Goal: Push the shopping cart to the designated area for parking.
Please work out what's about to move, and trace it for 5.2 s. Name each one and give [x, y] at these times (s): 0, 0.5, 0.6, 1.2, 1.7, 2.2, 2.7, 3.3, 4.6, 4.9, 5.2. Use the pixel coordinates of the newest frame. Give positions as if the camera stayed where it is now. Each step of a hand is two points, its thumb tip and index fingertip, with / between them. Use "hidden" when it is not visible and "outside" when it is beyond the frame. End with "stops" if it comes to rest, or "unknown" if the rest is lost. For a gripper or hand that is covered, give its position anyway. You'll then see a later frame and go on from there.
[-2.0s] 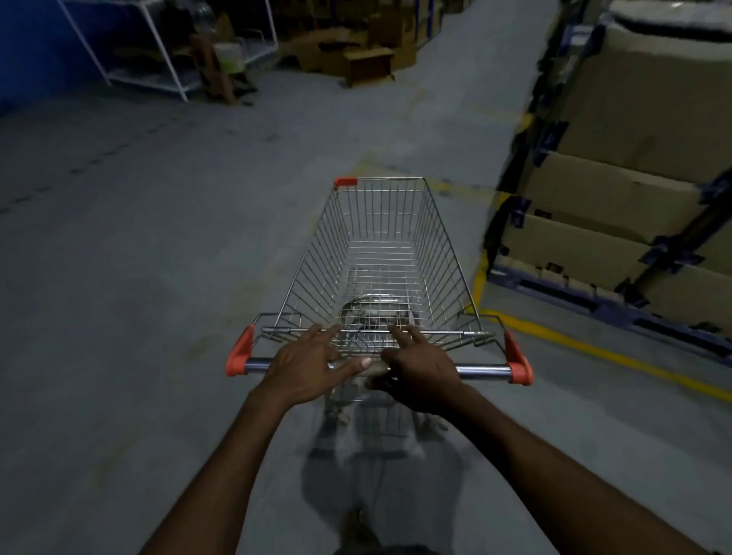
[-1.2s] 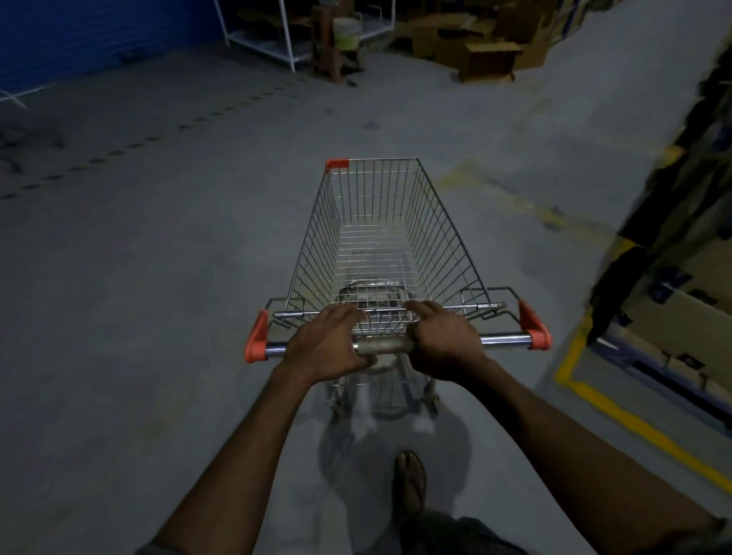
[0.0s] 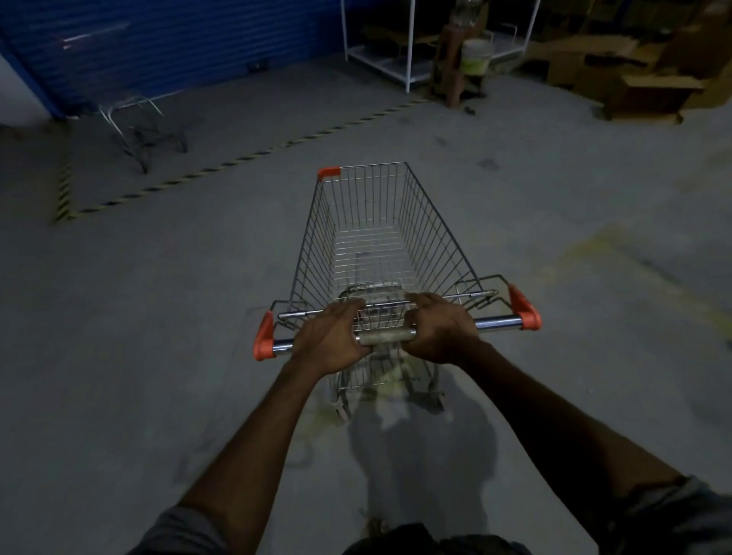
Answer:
wire shopping cart with one red front corner: [380, 272] [330, 211] [324, 194] [299, 146] [272, 113] [252, 83] [247, 66] [225, 47] [197, 23] [191, 21] [182, 17]
left hand: [376, 347]/[363, 298] [323, 266]/[313, 259] [316, 250]/[307, 246] [293, 192]/[285, 194] [266, 148]/[260, 150] [246, 117]/[238, 122] [241, 87]/[239, 92] [224, 66]/[221, 62] [198, 41]/[194, 36] [193, 38]/[189, 35] [185, 34]/[181, 31]
right hand: [402, 345]/[407, 327] [346, 254]/[357, 251] [341, 240]/[349, 236] [318, 184]/[324, 182] [283, 143]/[296, 144] [265, 109]/[271, 110] [259, 96]/[265, 94] [236, 72]/[240, 71] [207, 41]/[210, 40] [203, 37]/[205, 37] [194, 34]/[197, 36]

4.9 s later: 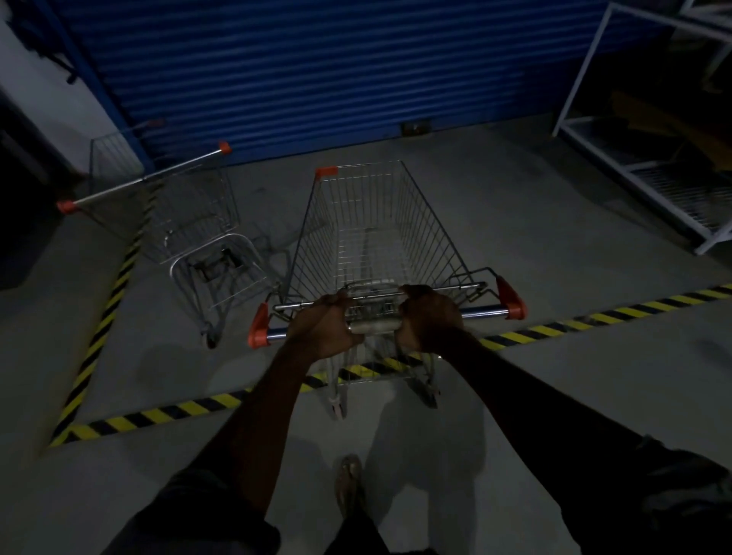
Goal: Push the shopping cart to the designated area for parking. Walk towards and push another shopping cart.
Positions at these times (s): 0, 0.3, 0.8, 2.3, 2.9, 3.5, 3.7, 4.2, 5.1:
wire shopping cart with one red front corner: [373, 270] [346, 224] [329, 178] [290, 122] [299, 110] [292, 143] [292, 143] [292, 143] hidden
left hand: [366, 334]/[353, 300] [339, 282]/[332, 253] [313, 225]/[310, 201] [288, 161]/[284, 144] [307, 140]/[295, 111] [357, 152]/[356, 128] [384, 169]/[387, 143] [506, 249]/[523, 223] outside
right hand: [397, 332]/[398, 310] [364, 278]/[370, 266] [335, 226]/[343, 210] [318, 153]/[318, 144] [337, 146]/[336, 131] [387, 149]/[395, 147] [411, 170]/[422, 170] [533, 275]/[555, 281] unknown

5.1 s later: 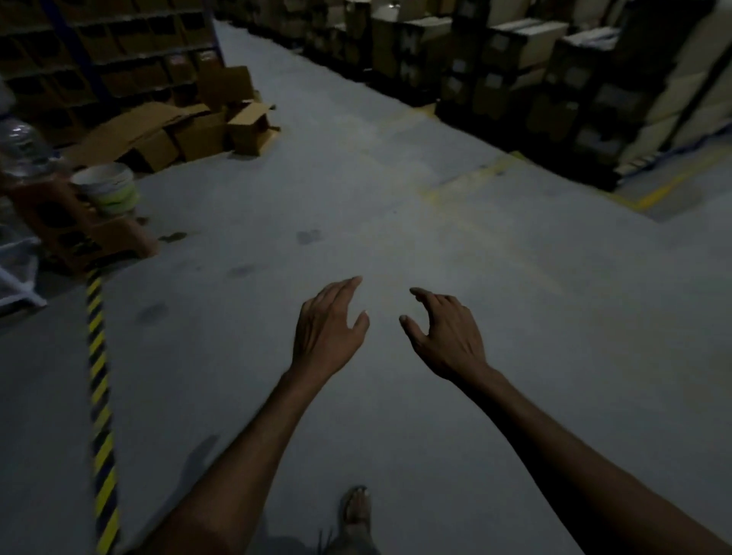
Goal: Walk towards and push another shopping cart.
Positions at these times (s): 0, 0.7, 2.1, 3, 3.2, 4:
left hand: [363, 312]/[355, 275] [496, 244]/[505, 210] outside outside outside outside
right hand: [404, 315]/[415, 288] [536, 257]/[558, 245] outside outside outside outside

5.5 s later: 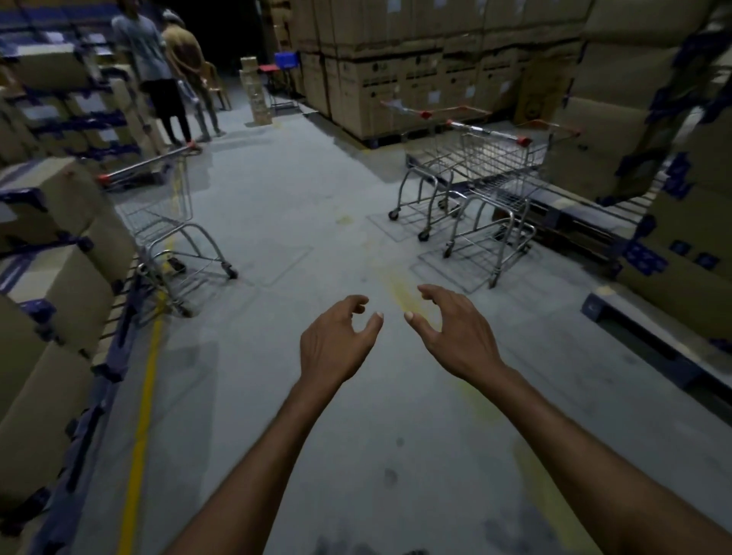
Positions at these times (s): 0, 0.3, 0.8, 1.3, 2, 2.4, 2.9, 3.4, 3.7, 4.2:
wire shopping cart with two red front corners: [501, 189] [501, 189] [501, 189] [501, 189] [501, 189] [501, 189] [499, 118] [483, 120] [472, 127] [449, 138]
left hand: [381, 306]/[367, 292] [397, 263]/[388, 243] [425, 201]/[419, 185] [439, 165]/[434, 148] [443, 117]/[441, 103] [465, 118]/[466, 101] [472, 137]/[479, 121] [462, 139]/[471, 129] [452, 146]/[461, 143] [429, 153]/[431, 156]
right hand: [411, 309]/[421, 285] [424, 265]/[434, 247] [449, 207]/[454, 195] [455, 171]/[459, 159] [454, 129]/[460, 118] [474, 129]/[479, 119] [486, 140]/[492, 127] [475, 142]/[484, 134] [465, 144]/[472, 146] [437, 158]/[451, 161]

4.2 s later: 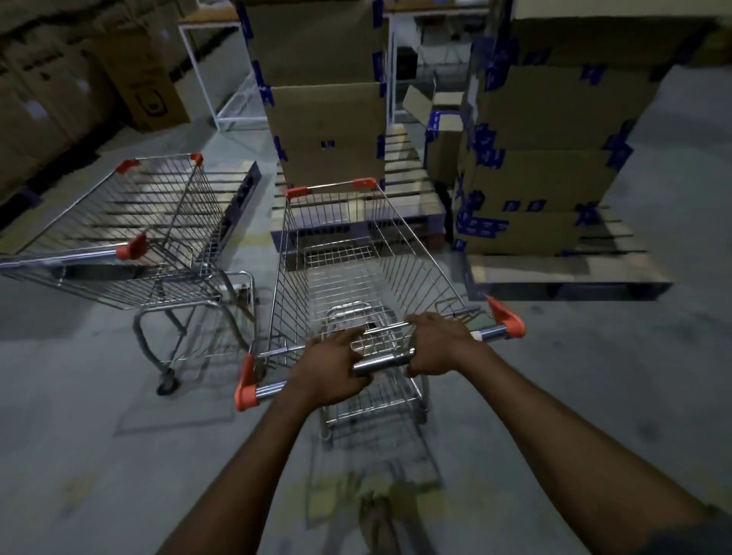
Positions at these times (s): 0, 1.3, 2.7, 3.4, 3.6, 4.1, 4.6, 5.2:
wire shopping cart with two red front corners: [357, 303] [511, 400] [687, 455] outside outside outside outside outside
left hand: [373, 380]/[362, 371] outside/[480, 498] outside outside outside outside outside outside
right hand: [405, 375]/[410, 345] outside/[524, 537] outside outside outside outside outside outside

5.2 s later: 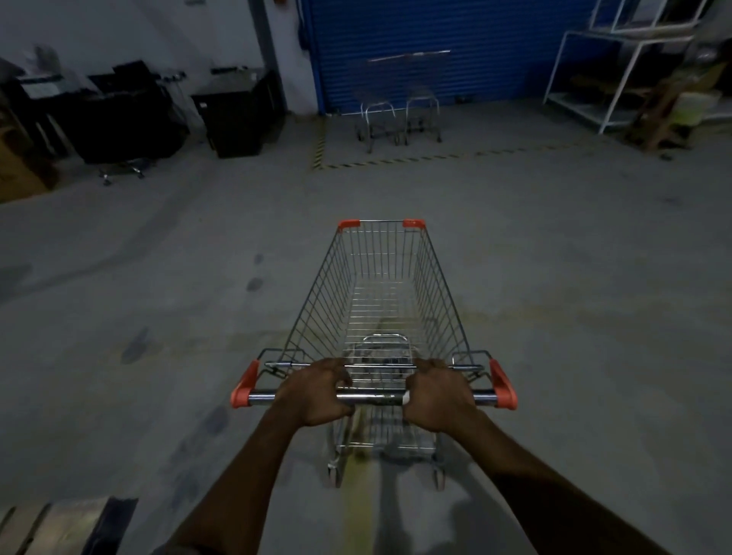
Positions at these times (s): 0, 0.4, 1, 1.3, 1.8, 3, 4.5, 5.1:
wire shopping cart with two red front corners: [381, 334] [391, 263] [410, 191] [409, 164] [412, 135] [445, 94] [478, 68] [485, 57]
left hand: [353, 406]/[353, 375] [370, 310]/[374, 281] [396, 222]/[395, 202] [398, 190]/[398, 174] [398, 156]/[401, 147] [431, 109]/[435, 100] [467, 78]/[468, 73] [473, 71]/[475, 66]
right hand: [405, 403]/[412, 389] [410, 304]/[412, 292] [424, 215]/[424, 210] [422, 184]/[423, 182] [416, 145]/[421, 141] [447, 104]/[448, 101] [481, 76]/[481, 75] [480, 59]/[484, 64]

